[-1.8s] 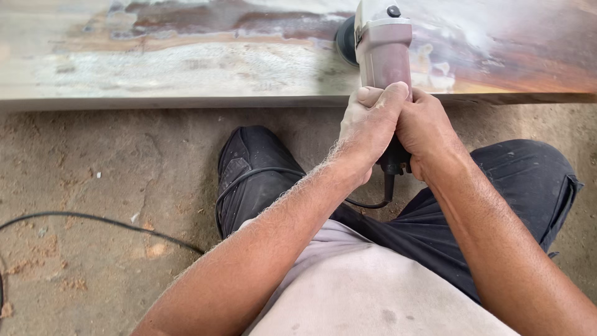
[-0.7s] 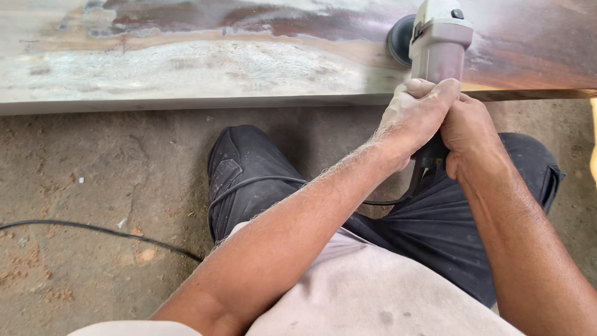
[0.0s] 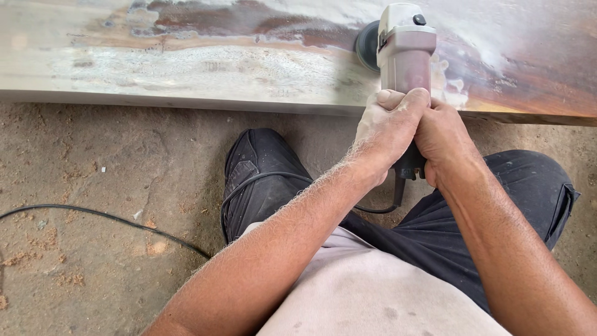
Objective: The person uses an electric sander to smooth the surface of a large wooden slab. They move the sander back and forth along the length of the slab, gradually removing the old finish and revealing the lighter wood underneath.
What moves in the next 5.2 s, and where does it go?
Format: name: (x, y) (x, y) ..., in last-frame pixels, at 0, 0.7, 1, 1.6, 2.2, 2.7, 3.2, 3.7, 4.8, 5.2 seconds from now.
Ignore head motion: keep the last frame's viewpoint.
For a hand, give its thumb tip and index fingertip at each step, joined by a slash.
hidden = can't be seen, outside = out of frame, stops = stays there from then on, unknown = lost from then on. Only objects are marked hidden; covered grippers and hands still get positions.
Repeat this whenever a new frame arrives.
maroon and grey corded electric sander: (406, 81) (278, 54) (416, 68) (374, 64) (253, 56) (361, 62) (237, 57) (337, 62) (424, 75) (382, 66)
left hand: (424, 97)/(406, 102) (293, 63)/(292, 69) (430, 79)/(419, 92) (391, 76)/(373, 84) (267, 72)/(254, 75) (377, 75)/(376, 85) (249, 70)/(245, 74) (354, 75)/(360, 88) (440, 89)/(407, 96) (393, 88)/(372, 93)
right hand: (393, 98)/(386, 103) (277, 75)/(287, 82) (406, 83)/(397, 91) (362, 79)/(362, 91) (241, 81)/(256, 87) (354, 78)/(349, 85) (227, 87)/(252, 90) (324, 80)/(331, 91) (407, 87)/(399, 89) (367, 86)/(375, 89)

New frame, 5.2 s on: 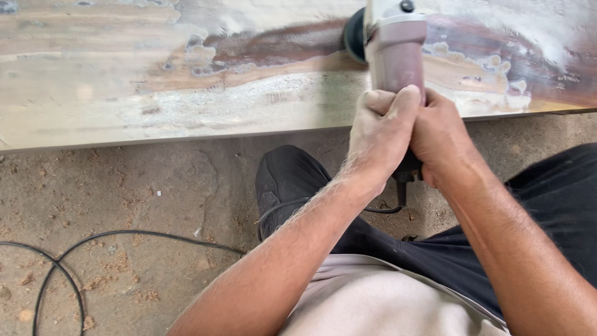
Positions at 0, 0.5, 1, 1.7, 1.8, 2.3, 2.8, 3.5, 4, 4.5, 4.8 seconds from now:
maroon and grey corded electric sander: (398, 77) (347, 102) (531, 95) (494, 91) (482, 91) (440, 83) (394, 84) (297, 98) (368, 91) (444, 100) (399, 94)
left hand: (411, 99)/(390, 102) (359, 115)/(358, 127) (551, 111)/(514, 118) (514, 109)/(480, 116) (504, 106)/(471, 111) (461, 97)/(420, 101) (414, 95)/(387, 99) (312, 108)/(330, 117) (385, 108)/(393, 123) (463, 114)/(452, 119) (416, 108)/(421, 118)
right hand: (385, 98)/(393, 99) (338, 121)/(348, 115) (516, 113)/(509, 118) (483, 113)/(475, 116) (474, 111)/(467, 111) (425, 101)/(420, 103) (375, 103)/(379, 105) (276, 125)/(293, 113) (361, 114)/(366, 107) (426, 117)/(424, 118) (378, 114)/(384, 115)

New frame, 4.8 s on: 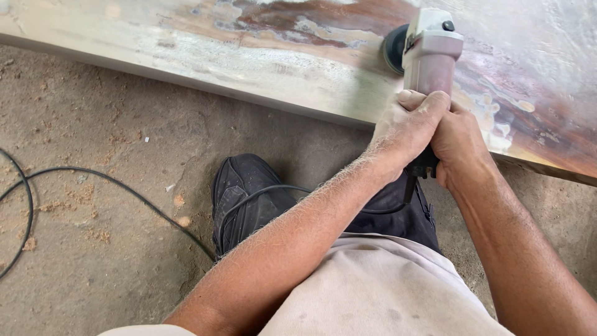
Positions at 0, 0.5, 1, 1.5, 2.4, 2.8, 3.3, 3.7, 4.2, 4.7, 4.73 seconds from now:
maroon and grey corded electric sander: (429, 84) (328, 69) (473, 108) (391, 84) (414, 76) (472, 110) (378, 72) (448, 99) (421, 91) (361, 78) (356, 77)
left hand: (444, 99)/(443, 113) (340, 80)/(348, 90) (490, 126)/(471, 130) (405, 97)/(415, 114) (431, 93)/(436, 112) (488, 124)/(456, 127) (389, 90)/(389, 102) (464, 114)/(452, 120) (438, 108)/(441, 124) (378, 92)/(373, 101) (373, 91)/(370, 100)
right hand: (406, 98)/(408, 104) (314, 93)/(327, 88) (453, 120)/(450, 124) (383, 104)/(387, 102) (407, 101)/(409, 101) (454, 120)/(450, 125) (360, 96)/(371, 93) (438, 118)/(435, 117) (405, 107)/(404, 112) (340, 94)/(345, 97) (336, 93)/(341, 96)

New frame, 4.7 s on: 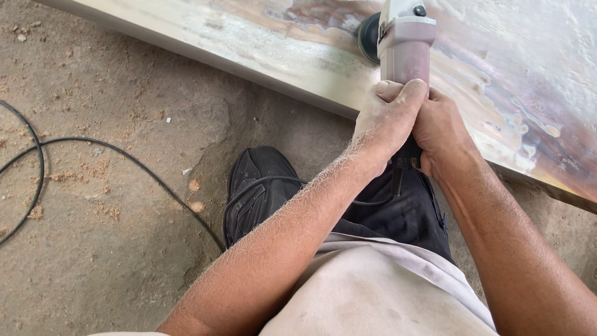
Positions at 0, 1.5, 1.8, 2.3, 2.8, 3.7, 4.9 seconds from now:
maroon and grey corded electric sander: (405, 73) (377, 58) (344, 52) (261, 34) (456, 79) (344, 30) (407, 56)
left hand: (422, 88)/(413, 98) (395, 72)/(394, 81) (360, 65)/(360, 75) (276, 47)/(285, 59) (472, 90)/(455, 91) (363, 40)/(365, 52) (423, 74)/(417, 79)
right hand: (385, 87)/(385, 92) (355, 74)/(362, 80) (321, 70)/(336, 76) (262, 59)/(275, 60) (437, 86)/(433, 95) (319, 47)/(329, 57) (385, 71)/(386, 79)

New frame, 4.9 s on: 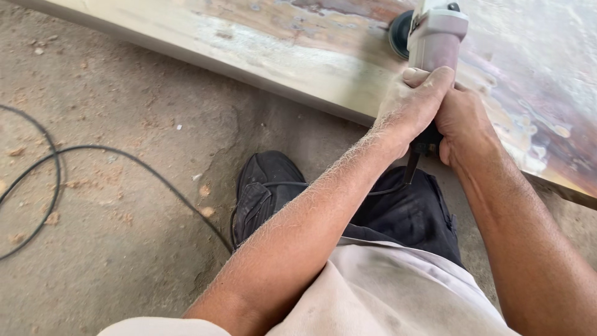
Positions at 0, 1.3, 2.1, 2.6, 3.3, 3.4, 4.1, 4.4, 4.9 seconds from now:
maroon and grey corded electric sander: (433, 63) (409, 74) (339, 49) (354, 40) (362, 22) (345, 19) (309, 11) (379, 17) (400, 38)
left hand: (449, 80)/(441, 85) (423, 88)/(425, 102) (356, 59)/(364, 71) (370, 54)/(374, 68) (380, 32)/(385, 48) (363, 27)/(371, 43) (324, 21)/(337, 40) (387, 24)/(391, 54) (413, 49)/(411, 63)
right hand: (411, 77)/(410, 85) (387, 87)/(388, 95) (324, 64)/(328, 69) (351, 63)/(357, 73) (339, 42)/(346, 48) (326, 38)/(331, 44) (293, 37)/(305, 41) (354, 37)/(360, 49) (381, 57)/(390, 64)

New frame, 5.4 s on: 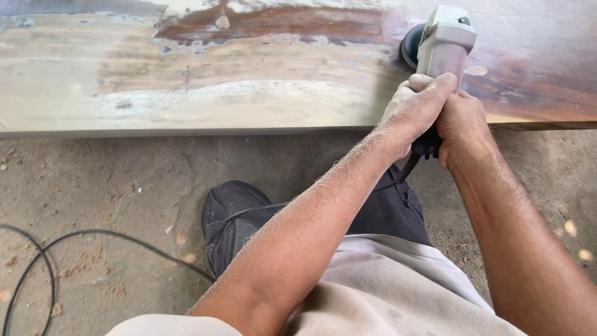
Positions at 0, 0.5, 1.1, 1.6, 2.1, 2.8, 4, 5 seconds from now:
maroon and grey corded electric sander: (439, 71) (369, 54) (254, 66) (342, 61) (357, 62) (291, 57) (378, 51) (319, 34)
left hand: (452, 80)/(426, 88) (381, 60)/(367, 70) (266, 74)/(282, 80) (353, 71)/(360, 82) (366, 72)/(363, 81) (303, 65)/(316, 83) (390, 62)/(383, 67) (335, 39)/(334, 49)
right hand: (421, 80)/(419, 87) (362, 72)/(368, 81) (249, 88)/(264, 85) (332, 80)/(336, 85) (337, 78)/(345, 83) (288, 78)/(300, 79) (373, 72)/(375, 79) (301, 51)/(311, 62)

